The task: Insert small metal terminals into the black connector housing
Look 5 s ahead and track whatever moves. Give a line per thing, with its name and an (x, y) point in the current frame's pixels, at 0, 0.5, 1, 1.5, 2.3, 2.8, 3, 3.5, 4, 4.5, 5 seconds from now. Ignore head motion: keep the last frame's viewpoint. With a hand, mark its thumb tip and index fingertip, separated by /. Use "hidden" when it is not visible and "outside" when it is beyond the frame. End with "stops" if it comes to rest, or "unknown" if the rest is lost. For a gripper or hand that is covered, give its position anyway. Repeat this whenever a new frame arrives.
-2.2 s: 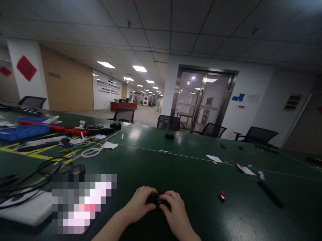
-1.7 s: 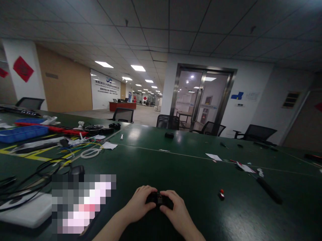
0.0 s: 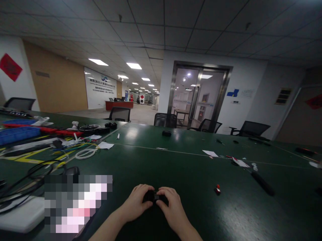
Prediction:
small metal terminal piece: (157, 197) (159, 191) (165, 185) (171, 182) (175, 182) (172, 182) (164, 186) (157, 198) stops
right hand: (160, 202)/(156, 196) (162, 194)/(160, 189) (167, 190)/(166, 183) (172, 187)/(171, 179) (176, 186)/(175, 179) (173, 186)/(174, 179) (166, 190)/(164, 183) (160, 202)/(156, 195) stops

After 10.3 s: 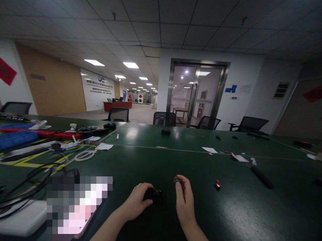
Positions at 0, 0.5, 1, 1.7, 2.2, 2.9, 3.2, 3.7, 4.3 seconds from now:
small metal terminal piece: (177, 180) (173, 180) (167, 183) (157, 195) stops
right hand: (178, 182)/(176, 176) (174, 183)/(174, 177) (168, 186)/(167, 179) (159, 199)/(155, 193) stops

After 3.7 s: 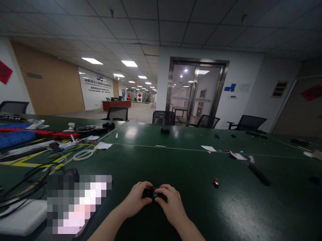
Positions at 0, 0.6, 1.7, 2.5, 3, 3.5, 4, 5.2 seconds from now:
black connector housing: (152, 193) (152, 194) (153, 193) (154, 194) (155, 190) (155, 187) stops
small metal terminal piece: (156, 195) (156, 194) (156, 195) (156, 194) (156, 190) (156, 187) stops
left hand: (149, 201)/(153, 187) (149, 201)/(153, 188) (149, 201)/(153, 188) (150, 201)/(154, 187) (149, 199)/(153, 181) (153, 192)/(153, 180) (152, 192)/(153, 181) (154, 196)/(155, 183)
right hand: (159, 199)/(155, 192) (159, 198)/(155, 191) (159, 201)/(155, 192) (160, 202)/(156, 190) (161, 196)/(159, 183) (160, 194)/(159, 183) (160, 192)/(158, 183) (159, 192)/(157, 187)

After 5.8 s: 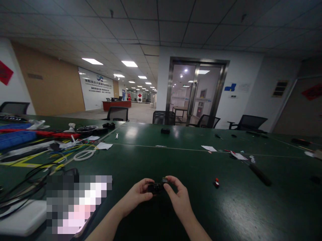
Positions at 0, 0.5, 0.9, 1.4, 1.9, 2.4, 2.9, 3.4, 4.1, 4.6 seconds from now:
small metal terminal piece: (165, 181) (170, 177) (172, 176) (176, 175) (178, 175) (178, 175) (163, 183) (157, 190) stops
left hand: (154, 196)/(155, 183) (154, 196)/(155, 183) (154, 196)/(156, 183) (153, 196)/(155, 183) (153, 197)/(155, 183) (153, 197)/(155, 184) (154, 200)/(156, 185) (154, 200)/(156, 186) (156, 203)/(157, 188) (153, 200)/(155, 184)
right hand: (165, 184)/(165, 179) (170, 181)/(170, 173) (172, 179)/(173, 172) (176, 177)/(176, 171) (179, 177)/(179, 171) (178, 177)/(178, 173) (165, 185)/(163, 180) (159, 194)/(156, 190) (160, 200)/(156, 195) (162, 197)/(161, 185)

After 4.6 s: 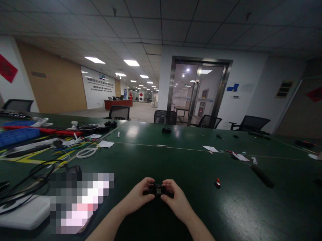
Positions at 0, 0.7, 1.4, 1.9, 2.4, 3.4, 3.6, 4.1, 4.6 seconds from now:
small metal terminal piece: (158, 191) (158, 194) (158, 194) (158, 195) (159, 193) (168, 179) (171, 179) (175, 177) (177, 177)
right hand: (163, 196)/(162, 184) (162, 200)/(160, 189) (161, 201)/(159, 190) (160, 199)/(158, 193) (161, 198)/(158, 192) (170, 183)/(168, 175) (173, 181)/(171, 174) (176, 180)/(175, 172) (178, 179)/(178, 172)

